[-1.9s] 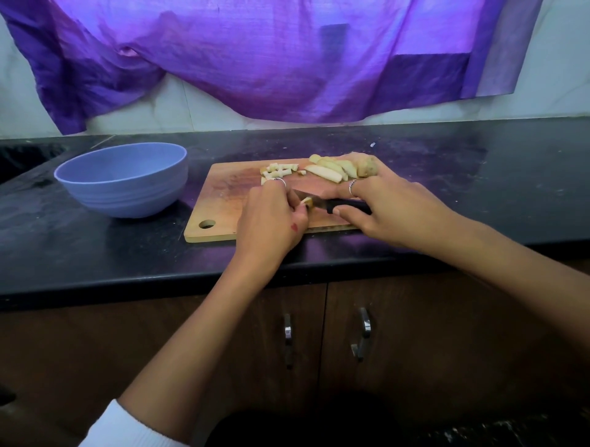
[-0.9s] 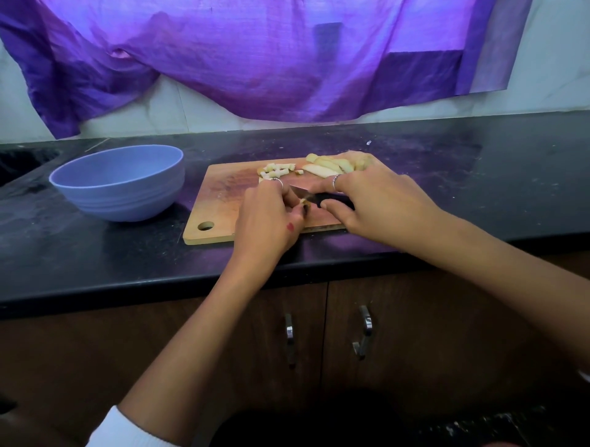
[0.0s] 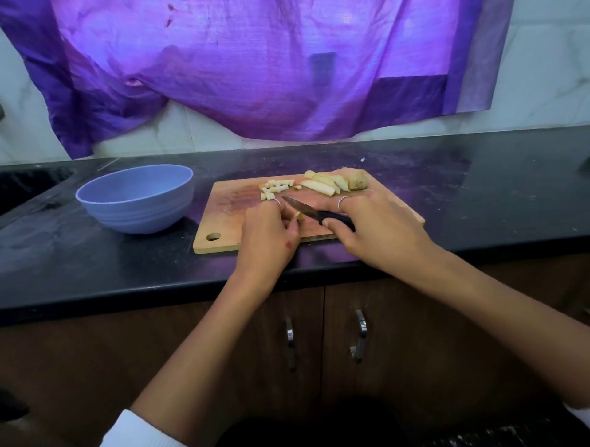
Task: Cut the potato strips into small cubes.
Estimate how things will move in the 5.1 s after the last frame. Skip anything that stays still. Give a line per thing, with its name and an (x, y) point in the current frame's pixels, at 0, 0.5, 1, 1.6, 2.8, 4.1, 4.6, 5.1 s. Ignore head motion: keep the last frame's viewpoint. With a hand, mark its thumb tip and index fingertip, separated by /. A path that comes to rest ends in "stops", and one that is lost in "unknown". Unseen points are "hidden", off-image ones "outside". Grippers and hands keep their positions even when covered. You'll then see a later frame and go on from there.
black-handled paring knife: (319, 216) (313, 211) (324, 226) (319, 216) (315, 220) (340, 227) (331, 213) (345, 207)
left hand: (295, 215)/(297, 221) (293, 215)/(296, 216) (295, 214)/(295, 218) (293, 216)/(296, 221) (290, 215)/(294, 224) (285, 208)/(286, 209) (248, 201)/(256, 189) (234, 194)/(245, 182)
right hand: (321, 217)/(317, 203) (316, 209)/(307, 197) (324, 222)/(311, 207) (319, 214)/(315, 202) (318, 217)/(314, 203) (355, 215)/(337, 216) (336, 206)/(339, 209) (366, 213)/(346, 202)

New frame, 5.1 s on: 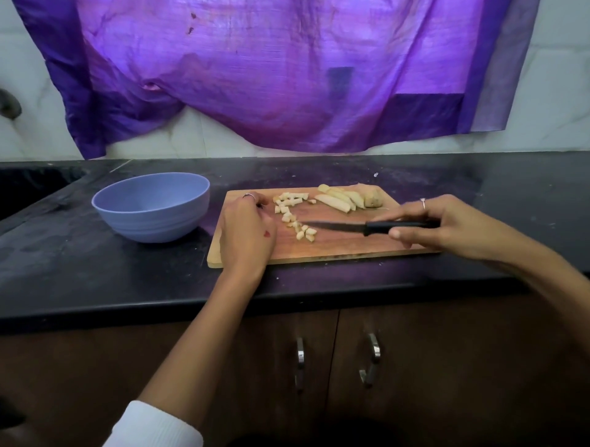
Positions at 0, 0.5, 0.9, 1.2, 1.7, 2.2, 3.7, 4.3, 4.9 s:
black-handled paring knife: (365, 229) (325, 199) (341, 212) (369, 175) (376, 176) (375, 175) (381, 168) (331, 193) (331, 212)
long pale potato piece: (333, 203) (333, 203) (333, 203) (333, 203) (333, 203) (331, 193) (311, 232) (302, 230) (300, 229)
left hand: (250, 207)/(261, 195) (250, 209)/(261, 196) (254, 206)/(265, 196) (301, 204)/(294, 191) (356, 207)/(323, 205) (334, 175)/(322, 195) (349, 245)/(309, 225) (328, 238)/(299, 211) (332, 238)/(291, 220)
right hand: (387, 236)/(367, 223) (340, 206)/(329, 193) (356, 215)/(344, 206) (380, 185)/(377, 175) (388, 184)/(384, 172) (388, 184)/(383, 175) (400, 174)/(388, 168) (341, 201)/(334, 201) (337, 208)/(319, 197)

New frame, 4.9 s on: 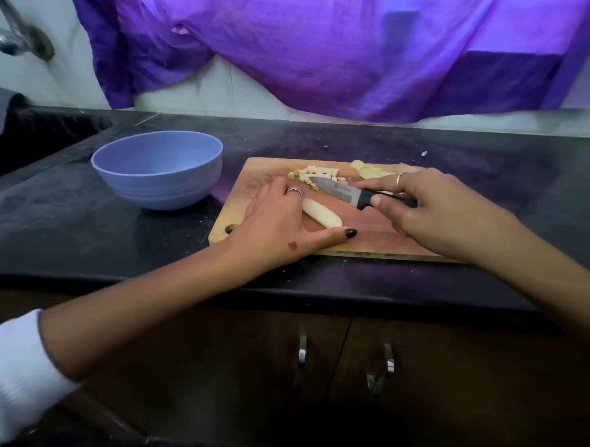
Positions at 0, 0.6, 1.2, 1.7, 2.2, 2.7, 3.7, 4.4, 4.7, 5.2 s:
black-handled paring knife: (360, 198) (347, 196) (334, 199) (364, 210) (382, 220) (347, 222) (351, 208) (336, 210) stops
left hand: (356, 231)/(312, 200) (346, 227)/(306, 204) (345, 225)/(308, 214) (345, 223)/(305, 211) (345, 223)/(306, 213) (348, 223)/(313, 211) (343, 226)/(297, 221) (344, 228)/(309, 184) (344, 225)/(316, 194) (346, 226)/(315, 200)
right hand: (368, 195)/(348, 178) (351, 184)/(329, 176) (332, 191)/(332, 183) (365, 199)/(364, 209) (380, 210)/(373, 215) (350, 219)/(326, 195) (349, 202)/(365, 222) (335, 208)/(346, 209) (341, 212)/(342, 219) (335, 211)/(347, 220)

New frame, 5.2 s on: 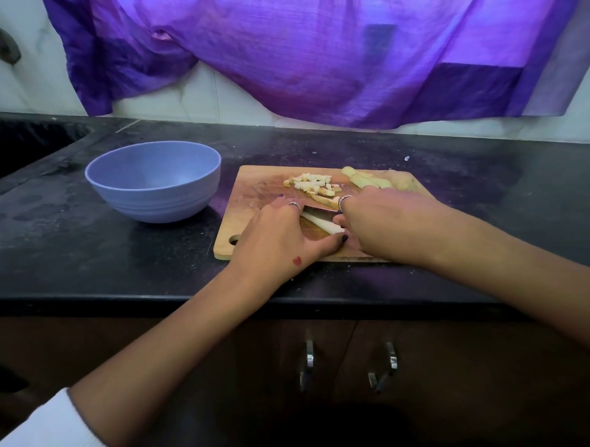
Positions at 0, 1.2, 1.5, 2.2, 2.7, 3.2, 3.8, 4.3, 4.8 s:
black-handled paring knife: (336, 218) (376, 241) (361, 237) (365, 224) (382, 213) (361, 214) (344, 215) (341, 212) (334, 207)
long pale potato piece: (323, 223) (326, 224) (324, 226) (320, 226) (329, 227) (299, 210) (291, 212) stops
pale potato strip: hidden hidden (330, 217) (349, 209) (342, 201) stops
left hand: (349, 232)/(314, 208) (348, 231)/(310, 211) (348, 232)/(312, 219) (341, 230)/(305, 198) (310, 221)/(309, 213) (291, 213)/(287, 208) (279, 214)/(271, 217) (280, 213)/(269, 217) (279, 215)/(266, 228)
right hand: (337, 219)/(349, 227) (367, 244)/(382, 252) (358, 239)/(366, 235) (365, 219)/(375, 215) (383, 207)/(387, 209) (365, 217)/(346, 192) (343, 219)/(327, 201) (341, 214)/(322, 198) (337, 207)/(314, 186)

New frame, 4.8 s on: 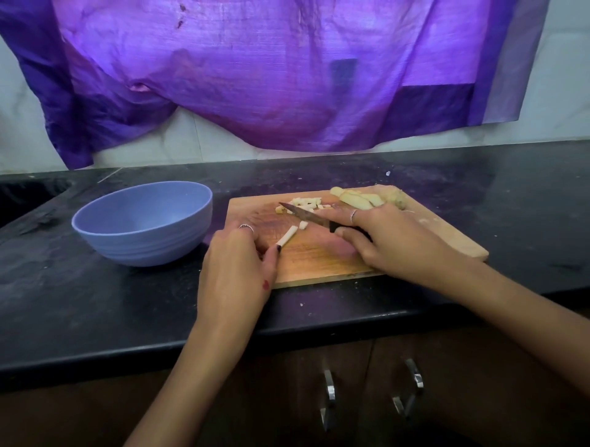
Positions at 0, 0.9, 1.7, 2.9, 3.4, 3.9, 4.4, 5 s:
black-handled paring knife: (332, 226) (322, 231) (312, 233) (324, 236) (310, 240) (321, 245) (301, 238) (319, 247)
long pale potato piece: (286, 237) (285, 237) (283, 239) (285, 241) (283, 242) (277, 247) stops
right hand: (334, 225)/(308, 208) (325, 228)/(300, 212) (317, 229)/(291, 217) (330, 233)/(305, 217) (312, 233)/(287, 219) (324, 240)/(296, 220) (304, 230)/(279, 219) (323, 240)/(299, 226)

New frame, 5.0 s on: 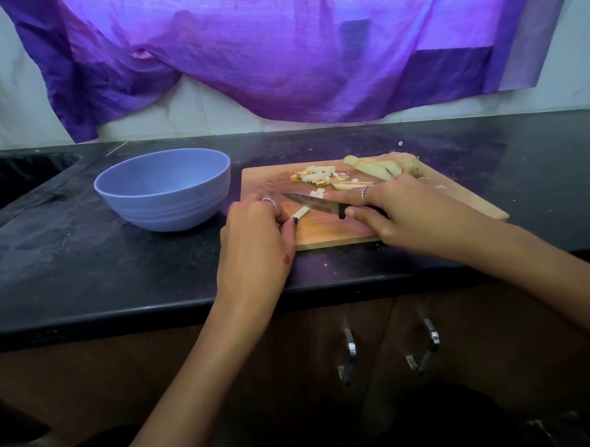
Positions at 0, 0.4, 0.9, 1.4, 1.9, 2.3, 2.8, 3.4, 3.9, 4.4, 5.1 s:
black-handled paring knife: (340, 210) (325, 212) (342, 217) (330, 213) (340, 215) (329, 217) (337, 220) (333, 222) (378, 216) (353, 185) (367, 201)
left hand: (291, 211)/(287, 218) (295, 210)/(285, 222) (300, 208)/(293, 216) (302, 205)/(296, 215) (293, 209)/(295, 209) (295, 207)/(293, 209) (292, 206)/(290, 207) (288, 210)/(280, 215) (290, 187)/(284, 180) (266, 176)/(278, 149) (287, 178)/(296, 149)
right hand: (345, 202)/(319, 190) (326, 203)/(310, 198) (344, 210)/(319, 190) (333, 209)/(320, 205) (344, 206)/(316, 192) (330, 211)/(308, 204) (337, 214)/(312, 203) (328, 218)/(298, 198) (382, 223)/(370, 216) (357, 185)/(349, 175) (373, 191)/(355, 189)

